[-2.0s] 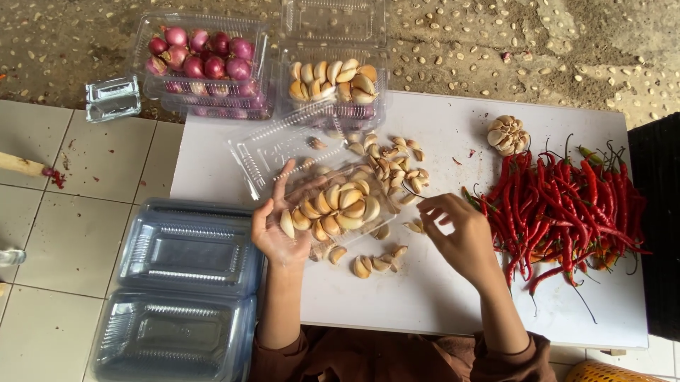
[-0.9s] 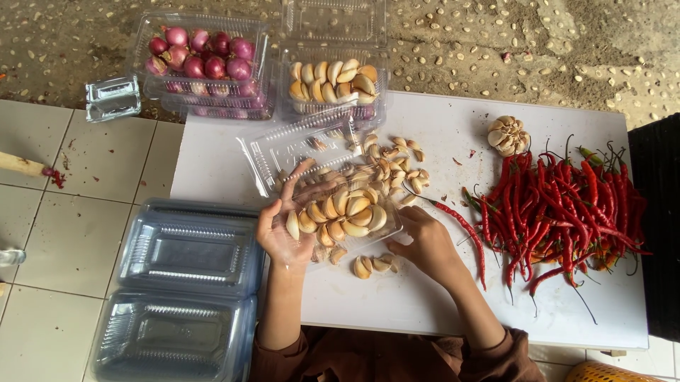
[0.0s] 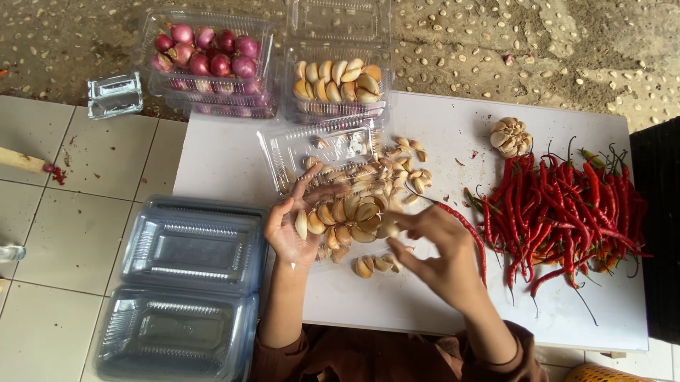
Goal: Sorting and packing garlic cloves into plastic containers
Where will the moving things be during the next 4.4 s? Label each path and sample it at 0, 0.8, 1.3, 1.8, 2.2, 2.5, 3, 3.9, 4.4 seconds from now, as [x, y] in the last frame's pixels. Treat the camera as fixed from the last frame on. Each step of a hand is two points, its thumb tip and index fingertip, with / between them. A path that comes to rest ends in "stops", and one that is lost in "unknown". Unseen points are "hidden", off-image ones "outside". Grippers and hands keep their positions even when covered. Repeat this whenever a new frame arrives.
garlic clove: [390, 228] hidden hidden [317, 251] stops
right hand: [385, 240]/[393, 230] [318, 250]/[322, 244] [320, 243]/[324, 245] [326, 244]/[324, 244] [351, 253]/[342, 253] [352, 254]/[341, 256] [349, 256]/[341, 258] [337, 248]/[331, 243] [322, 251]/[318, 241]

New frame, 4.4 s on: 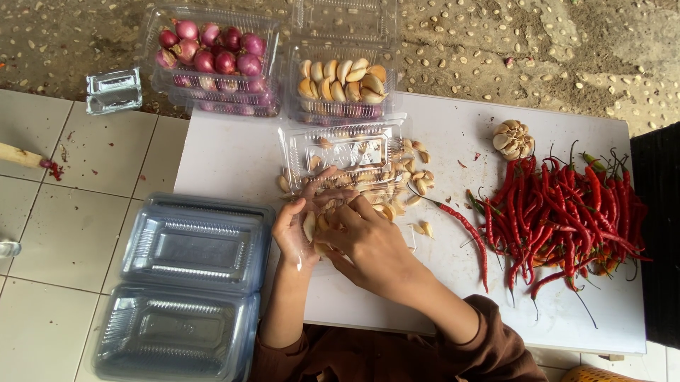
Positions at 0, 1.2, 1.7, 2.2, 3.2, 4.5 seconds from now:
right hand: [327, 251]/[324, 241] [359, 252]/[349, 249] [357, 254]/[349, 256] [353, 256]/[350, 256] [334, 246]/[326, 249] [363, 257]/[344, 258]

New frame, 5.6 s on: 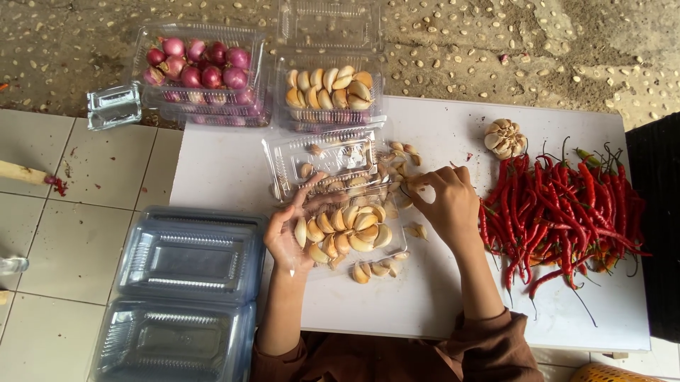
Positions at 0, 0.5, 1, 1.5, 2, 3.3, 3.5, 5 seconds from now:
small garlic clove: hidden hidden [416, 189] [425, 196] [351, 221] [306, 257] hidden [307, 255]
left hand: [287, 209]/[317, 173] [289, 211]/[317, 174] [290, 210]/[318, 176] [292, 212]/[320, 177] [301, 205]/[321, 175] [298, 200]/[308, 198] [297, 204]/[312, 189] [295, 212]/[323, 179]
right hand: [412, 196]/[419, 184] [412, 198]/[417, 191] [412, 199]/[421, 193] [428, 207]/[422, 199] [355, 237]/[351, 214] [307, 247]/[308, 252] [315, 247]/[315, 256] [335, 268]/[335, 268]

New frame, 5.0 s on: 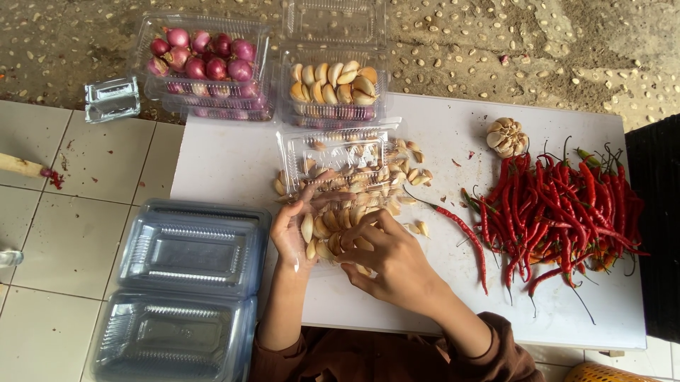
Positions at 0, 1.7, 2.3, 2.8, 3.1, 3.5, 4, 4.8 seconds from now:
clear clamshell container of garlic: [345, 223] [366, 220] [369, 225] [369, 223] [356, 219] [353, 205] [364, 197] [381, 160]
garlic clove: [324, 251] [340, 238] [343, 241] [340, 241] [329, 240] hidden hidden hidden
small garlic clove: [311, 249] [328, 237] [331, 240] [329, 240] [317, 240] hidden hidden hidden
left hand: [300, 205]/[328, 174] [315, 189]/[352, 160] [318, 192]/[352, 163] [311, 192]/[353, 170] [294, 189]/[327, 187] [289, 184]/[330, 169] [316, 193]/[329, 163] [330, 157]/[331, 120]
right hand: [340, 262]/[340, 262] [464, 293]/[455, 319] [460, 129]/[454, 98] [408, 141]/[396, 169] [389, 191]/[374, 172] [387, 188]/[371, 162] [400, 176]/[383, 154] [431, 143]/[414, 118]

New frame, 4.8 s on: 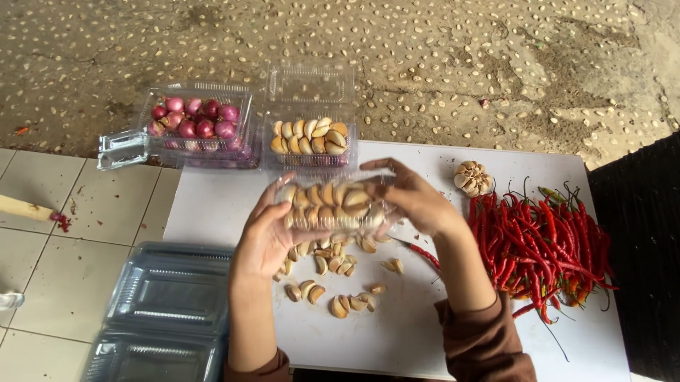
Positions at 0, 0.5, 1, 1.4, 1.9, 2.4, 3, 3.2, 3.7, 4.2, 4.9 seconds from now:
clear clamshell container of garlic: [333, 205] [319, 176] [305, 186] [294, 185] [286, 175] [313, 127] [318, 119] [322, 119] [320, 118] [312, 118] [305, 119]
clear clamshell container of garlic: [309, 138] [309, 138] [309, 138] [300, 130] [293, 129] [292, 145] stops
left hand: [288, 204]/[294, 172] [269, 178]/[276, 148] [258, 188]/[266, 159] [246, 195]/[249, 162] [224, 188]/[230, 148] [265, 123]/[265, 121] [262, 117]/[274, 119] [263, 121]/[279, 121] [244, 151]/[260, 134] [248, 163]/[254, 139] [246, 169]/[251, 144]
right hand: [366, 192]/[361, 169] [384, 78]/[384, 80] [372, 46]/[354, 47] [380, 34]/[347, 42] [375, 83]/[327, 101] [386, 97]/[344, 108] [371, 108]/[365, 117] [373, 109]/[368, 120] [370, 106]/[364, 114] [360, 108]/[361, 109] [356, 112]/[355, 112]

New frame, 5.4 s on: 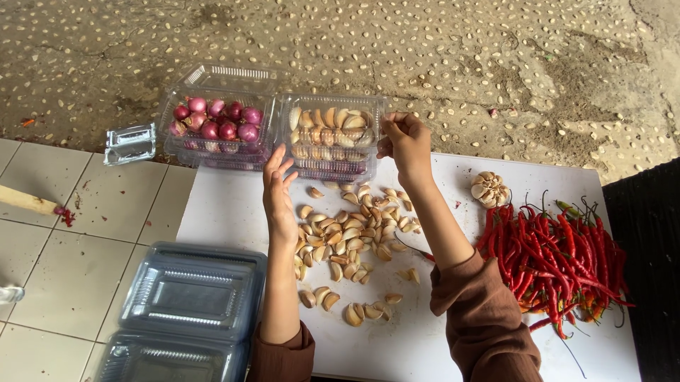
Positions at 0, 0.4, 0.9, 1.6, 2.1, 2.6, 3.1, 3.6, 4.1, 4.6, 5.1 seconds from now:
small bunch of loose garlic cloves: [367, 312] [367, 312] [367, 312] [367, 312] [367, 312] [367, 312] [367, 312] [367, 312] [367, 312] [367, 312] [310, 299]
left hand: [274, 174]/[279, 148] [276, 174]/[280, 147] [278, 174]/[281, 145] [278, 177]/[275, 150] [281, 174]/[281, 143] [283, 174]/[282, 145] [283, 173]/[282, 145] [275, 175]/[273, 147] [282, 186]/[274, 157] [307, 326]/[305, 306] [236, 365]/[225, 354]
right hand: [384, 122]/[383, 123] [384, 121]/[381, 123] [383, 123]/[380, 123] [376, 122]/[383, 122] [376, 118]/[377, 119] [377, 120]/[374, 118] [378, 119]/[376, 120] [393, 111]/[377, 122] [389, 127]/[378, 128] [363, 223]/[357, 217] [296, 284]/[294, 262]

